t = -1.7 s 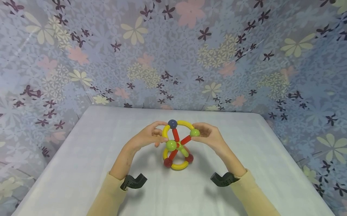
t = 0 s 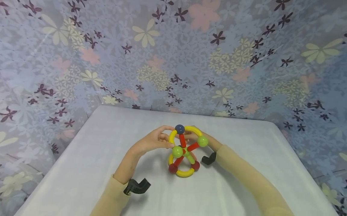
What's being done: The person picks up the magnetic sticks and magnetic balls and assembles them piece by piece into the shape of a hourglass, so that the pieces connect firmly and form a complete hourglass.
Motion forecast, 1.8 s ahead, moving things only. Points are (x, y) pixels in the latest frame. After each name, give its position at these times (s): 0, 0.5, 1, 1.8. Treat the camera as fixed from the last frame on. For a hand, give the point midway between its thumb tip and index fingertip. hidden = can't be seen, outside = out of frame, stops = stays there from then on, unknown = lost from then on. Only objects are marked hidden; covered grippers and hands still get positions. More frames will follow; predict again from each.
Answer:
right hand: (182, 134) (189, 134) (209, 138) unknown

